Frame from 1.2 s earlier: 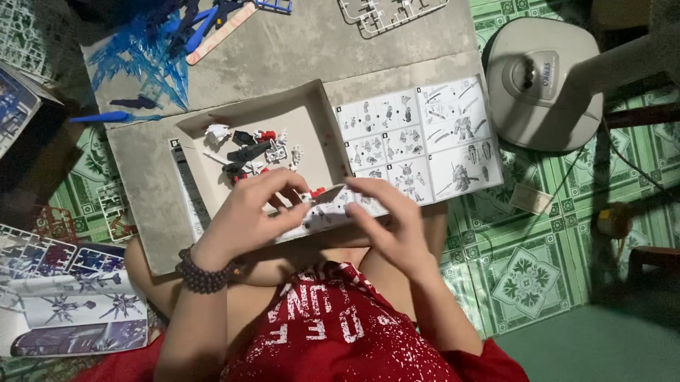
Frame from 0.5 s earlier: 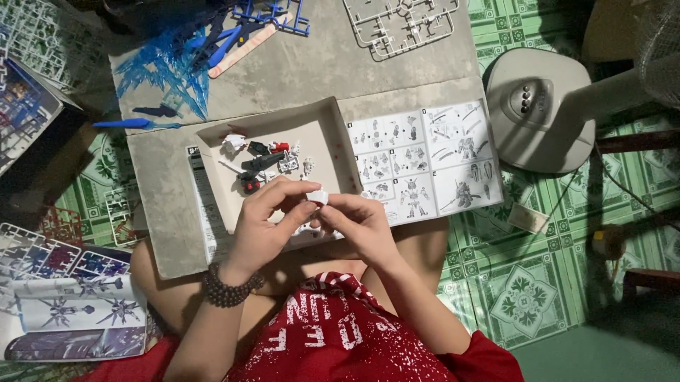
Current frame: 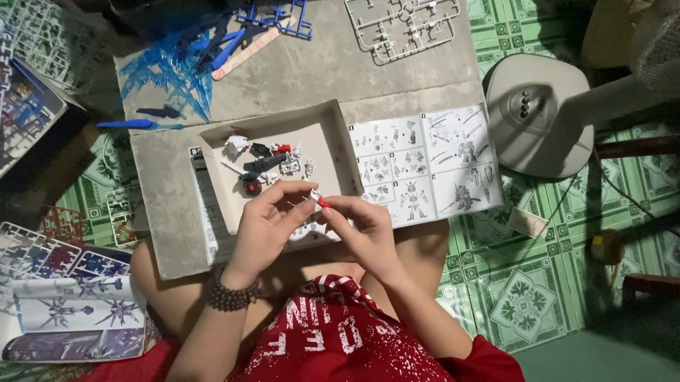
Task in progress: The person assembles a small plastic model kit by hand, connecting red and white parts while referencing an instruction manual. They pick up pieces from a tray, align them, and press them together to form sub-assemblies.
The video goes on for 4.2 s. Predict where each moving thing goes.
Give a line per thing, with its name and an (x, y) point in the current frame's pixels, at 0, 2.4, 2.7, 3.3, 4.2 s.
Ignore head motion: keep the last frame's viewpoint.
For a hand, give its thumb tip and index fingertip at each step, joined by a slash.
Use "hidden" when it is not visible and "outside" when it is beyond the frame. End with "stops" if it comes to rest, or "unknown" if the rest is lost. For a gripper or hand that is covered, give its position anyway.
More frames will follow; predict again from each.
red and white model sub-assembly: (319, 198) (339, 196) stops
red and white model armor piece: (282, 149) (282, 149) (282, 149) (282, 149) (282, 173)
left hand: (314, 206)/(317, 187) (301, 170)/(296, 163) (256, 173)/(262, 156) (261, 185)/(263, 175) (274, 183)/(271, 171)
right hand: (322, 213)/(317, 204) outside (354, 290)/(362, 296) (314, 282)/(318, 283) (312, 284)/(317, 283)

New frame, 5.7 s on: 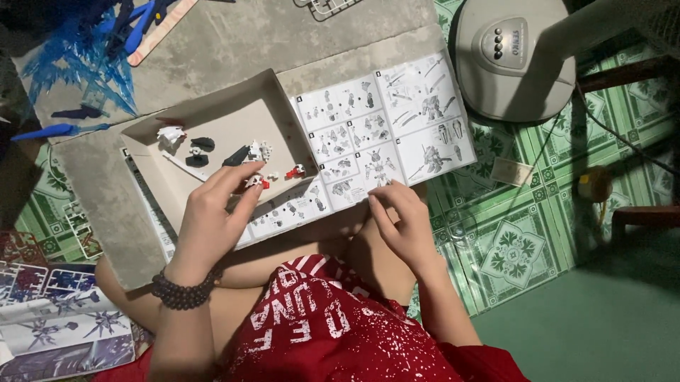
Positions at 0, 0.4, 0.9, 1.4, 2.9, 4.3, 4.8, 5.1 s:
red and white model armor piece: (258, 183) (276, 203) (280, 228) (289, 234) (287, 154) (259, 169) (261, 170) (281, 154)
left hand: (257, 188)/(264, 167) (266, 210)/(277, 192) (268, 235)/(284, 211) (254, 207)/(266, 195) (243, 163)/(243, 135) (268, 179)/(253, 153) (259, 186)/(258, 156) (226, 186)/(234, 165)
right hand: (371, 196)/(367, 193) (331, 215)/(315, 213) (288, 236)/(280, 230) (297, 247)/(296, 240) (295, 164)/(294, 155) (273, 163)/(263, 159) (272, 172)/(263, 166) (288, 159)/(281, 155)

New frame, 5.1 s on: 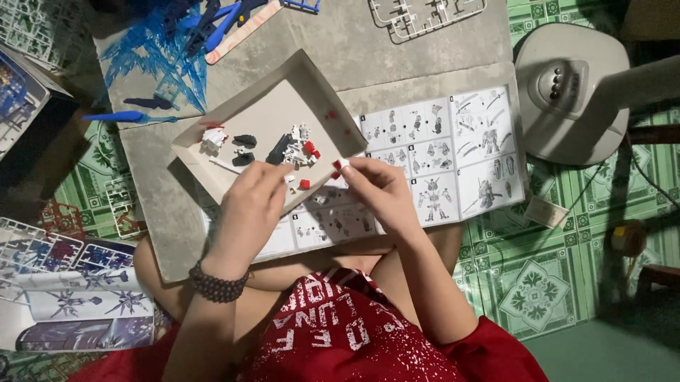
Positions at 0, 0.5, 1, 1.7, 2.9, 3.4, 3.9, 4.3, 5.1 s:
red and white model armor piece: (340, 167) (349, 177) (343, 191) (343, 197) (336, 232) (318, 229) (318, 232) (334, 237) (358, 269)
small red model piece: (305, 185) (309, 186) (326, 203) (328, 205) (325, 241) (319, 240) (321, 240) (336, 250) (350, 282)
left hand: (283, 188)/(293, 170) (303, 195)/(312, 185) (326, 212)/(330, 196) (329, 209)/(323, 198) (330, 247)/(327, 232) (322, 250)/(314, 236) (323, 248)/(312, 234) (337, 266)/(332, 245) (352, 294)/(353, 278)
right hand: (347, 172)/(339, 167) (357, 186)/(351, 176) (352, 196)/(340, 195) (353, 202)/(339, 205) (343, 242)/(333, 238) (348, 268)/(349, 260) (412, 243)/(401, 262) (413, 245)/(401, 239) (360, 282)/(358, 270)

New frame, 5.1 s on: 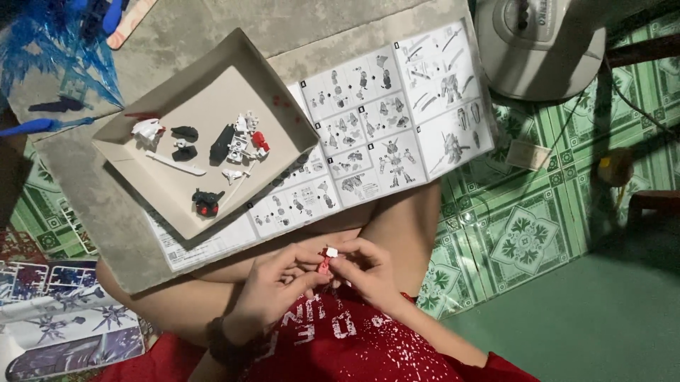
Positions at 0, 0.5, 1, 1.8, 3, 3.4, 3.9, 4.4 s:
shallow cardboard box tray: (206, 133) (206, 133) (215, 141) (221, 147) stops
red and white model armor piece: (329, 253) (348, 224) (352, 221) (350, 220) (352, 223) (348, 225) (343, 228) (345, 235)
small red model piece: (323, 267) (340, 236) (344, 233) (342, 231) (344, 235) (340, 237) (333, 240) (331, 244)
left hand: (324, 282)/(323, 265) (296, 220)/(289, 194) (298, 217)/(293, 194) (297, 230)/(294, 204) (317, 232)/(305, 202) (327, 245)/(312, 203) (335, 249)/(317, 209) (335, 245)/(325, 228)
right hand: (335, 265)/(332, 252) (351, 237)/(346, 219) (350, 229)/(352, 214) (355, 233)/(354, 213) (355, 237)/(354, 217) (352, 238)/(351, 219) (347, 241)/(347, 224) (346, 250)/(351, 234)

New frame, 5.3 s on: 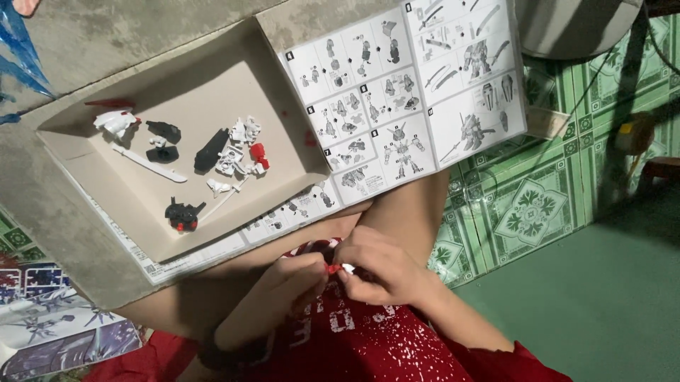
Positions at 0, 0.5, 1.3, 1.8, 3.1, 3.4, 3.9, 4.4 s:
red and white model armor piece: (345, 268) (343, 260) hidden hidden (356, 265) (362, 264) hidden hidden
small red model piece: (333, 270) (329, 266) (335, 270) (340, 270) (346, 275) (349, 274) stops
left hand: (319, 268)/(307, 300) (320, 277)/(323, 282) (326, 282)/(326, 274) (333, 277)/(338, 252) (334, 275)/(355, 291) (338, 276)/(360, 289) (341, 275)/(353, 295) (341, 277)/(348, 301)
right hand: (342, 272)/(338, 267) (344, 267)/(333, 251) (355, 272)/(341, 252) (359, 273)/(350, 253) (374, 281)/(356, 262) (379, 279)/(364, 257) (376, 286)/(355, 264) (374, 283)/(358, 263)

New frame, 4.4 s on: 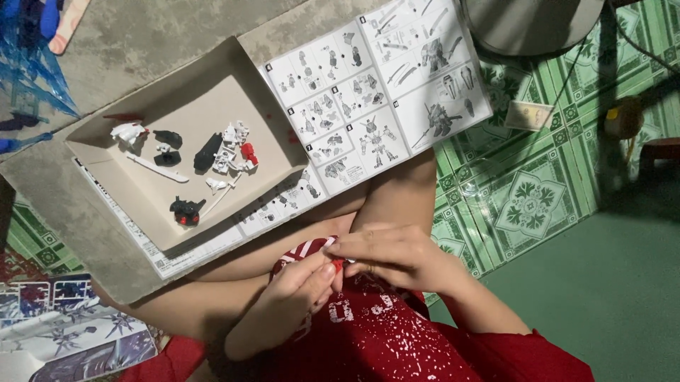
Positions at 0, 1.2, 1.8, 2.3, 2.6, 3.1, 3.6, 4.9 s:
red and white model armor piece: hidden (337, 258) (336, 262) (330, 261) (327, 261) (330, 260) (330, 254) (326, 242)
small red model piece: (337, 264) (321, 260) (321, 263) (313, 262) (313, 261) (316, 261) (314, 255) (314, 249)
left hand: (327, 269)/(335, 292) (324, 271)/(315, 264) (319, 277)/(319, 274) (310, 271)/(307, 275) (314, 270)/(316, 277) (315, 270)/(310, 281) (314, 267)/(321, 259) (317, 258)/(318, 258)
right hand: (356, 271)/(336, 251) (344, 264)/(336, 249) (343, 269)/(336, 257) (340, 267)/(325, 254) (333, 265)/(326, 253) (335, 267)/(326, 254) (337, 258)/(326, 244) (339, 254)/(323, 227)

